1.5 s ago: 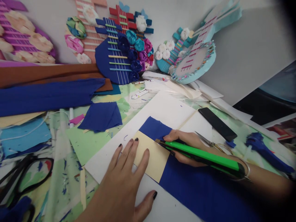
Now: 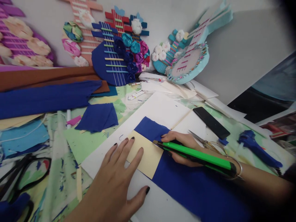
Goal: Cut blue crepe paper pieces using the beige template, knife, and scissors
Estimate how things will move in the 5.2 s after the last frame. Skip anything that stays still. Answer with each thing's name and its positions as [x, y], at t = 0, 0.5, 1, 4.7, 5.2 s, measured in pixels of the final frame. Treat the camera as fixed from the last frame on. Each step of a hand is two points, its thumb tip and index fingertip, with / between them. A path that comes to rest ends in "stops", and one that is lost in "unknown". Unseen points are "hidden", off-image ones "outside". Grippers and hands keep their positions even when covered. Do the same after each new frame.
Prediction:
green utility knife: [196, 155] [200, 153] [197, 154] [206, 160] [206, 161]
left hand: [141, 180]/[145, 149] [155, 175]/[152, 147] [152, 176]/[152, 146] [145, 168]/[156, 149] [144, 168]/[156, 149]
right hand: [171, 152]/[163, 142] [177, 153]/[166, 141] [175, 153]/[165, 143] [178, 156]/[171, 146] unknown

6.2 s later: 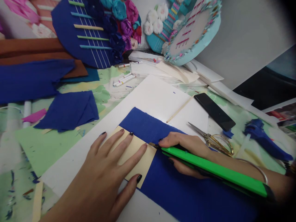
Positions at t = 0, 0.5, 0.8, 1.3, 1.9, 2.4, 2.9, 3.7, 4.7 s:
green utility knife: [212, 168] [214, 168] [215, 169] [216, 169] [217, 171] [222, 171] [222, 171] [226, 175] [227, 177]
right hand: [161, 141]/[192, 166] [161, 142]/[183, 164] [163, 142]/[174, 160] [161, 144]/[185, 167] [162, 144]/[193, 169] [165, 147]/[190, 173] [166, 143]/[186, 167] [169, 150]/[172, 162] [170, 148]/[180, 159]

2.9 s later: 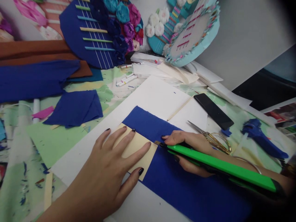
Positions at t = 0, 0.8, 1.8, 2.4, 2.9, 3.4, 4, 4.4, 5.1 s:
green utility knife: [218, 164] [222, 168] [223, 170] [227, 157] [232, 143] [209, 121] [186, 123] [186, 121] [188, 118]
left hand: [135, 166]/[151, 146] [134, 166]/[150, 146] [134, 165]/[150, 146] [135, 166]/[150, 146] [135, 166]/[150, 146] [136, 166]/[150, 146] [137, 167]/[149, 146] [139, 169]/[149, 141] [140, 174]/[138, 131]
right hand: [166, 140]/[186, 162] [170, 145]/[172, 157] [170, 144]/[180, 155] unknown

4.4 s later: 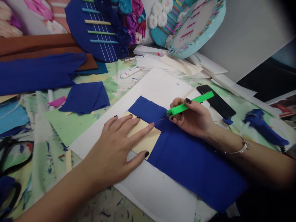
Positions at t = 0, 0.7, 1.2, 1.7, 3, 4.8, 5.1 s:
green utility knife: [188, 105] [190, 104] [190, 104] [191, 104] [192, 104] hidden [194, 145]
left hand: [144, 150]/[154, 126] [146, 154]/[143, 116] [145, 154]/[144, 119] [143, 151]/[146, 133] [142, 151]/[147, 128] unknown
right hand: [184, 101]/[178, 105] [184, 97]/[180, 104] [183, 96]/[180, 104] [184, 94]/[182, 103] [185, 94]/[182, 104] unknown

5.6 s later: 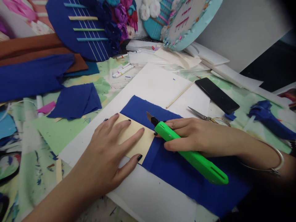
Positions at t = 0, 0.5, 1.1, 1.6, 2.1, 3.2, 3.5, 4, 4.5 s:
green utility knife: [187, 150] [188, 150] [187, 150] [186, 151] [183, 152] [186, 133] stops
right hand: [174, 147]/[170, 151] [175, 147]/[170, 151] [175, 147]/[170, 153] [176, 148]/[168, 152] [176, 149]/[165, 150] [225, 129]/[197, 119] outside/[271, 175] [277, 197]/[249, 189] [202, 126]/[179, 123]

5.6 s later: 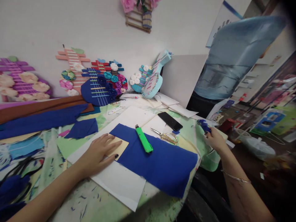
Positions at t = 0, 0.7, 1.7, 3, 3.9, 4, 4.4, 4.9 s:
green utility knife: [143, 139] [143, 139] [143, 134] [131, 123] [144, 119] [141, 123] [138, 125] [131, 130]
blue hot glue gun: [206, 128] [201, 131] [203, 132] stops
right hand: [206, 131]/[203, 131] [201, 135]/[201, 131] [142, 126]/[136, 126] [127, 129]/[128, 128] [135, 131]/[134, 125] [134, 132]/[133, 129] [131, 131]/[136, 135] [119, 140]/[128, 140]

